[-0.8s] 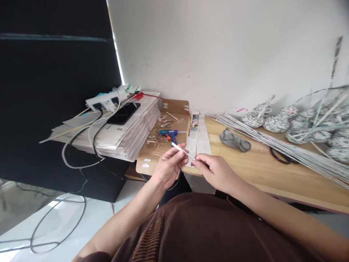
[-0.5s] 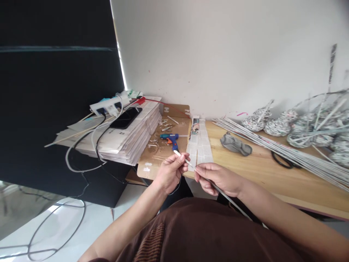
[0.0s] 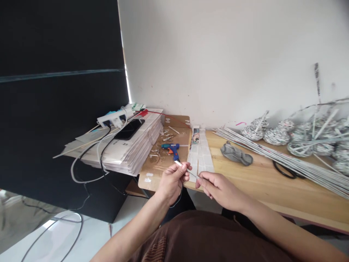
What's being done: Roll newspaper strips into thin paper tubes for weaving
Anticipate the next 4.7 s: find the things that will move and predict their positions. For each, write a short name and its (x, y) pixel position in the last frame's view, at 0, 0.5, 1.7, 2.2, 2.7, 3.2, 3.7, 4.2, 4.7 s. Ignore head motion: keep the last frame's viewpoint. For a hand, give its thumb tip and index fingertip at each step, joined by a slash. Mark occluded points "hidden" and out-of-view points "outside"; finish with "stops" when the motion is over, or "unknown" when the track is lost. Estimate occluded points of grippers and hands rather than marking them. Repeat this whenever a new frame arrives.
thin rolled newspaper tube: (195, 177) (201, 176) (209, 181) (210, 184) (214, 188) (221, 189) (223, 196) (231, 181) (229, 181)
left hand: (187, 166)/(189, 165) (197, 168)/(198, 167) (198, 169)/(198, 167) (192, 167)/(192, 167) (199, 173)/(199, 172) (199, 176)/(199, 176) (199, 176)/(197, 175) (191, 165)/(189, 166) (198, 168)/(195, 166)
right hand: (199, 178)/(199, 188) (203, 178)/(206, 187) (211, 186)/(213, 192) (212, 190)/(214, 197) (212, 190)/(211, 195) (224, 193)/(222, 198) (230, 203)/(227, 210) (248, 190)/(242, 191) (244, 188)/(240, 188)

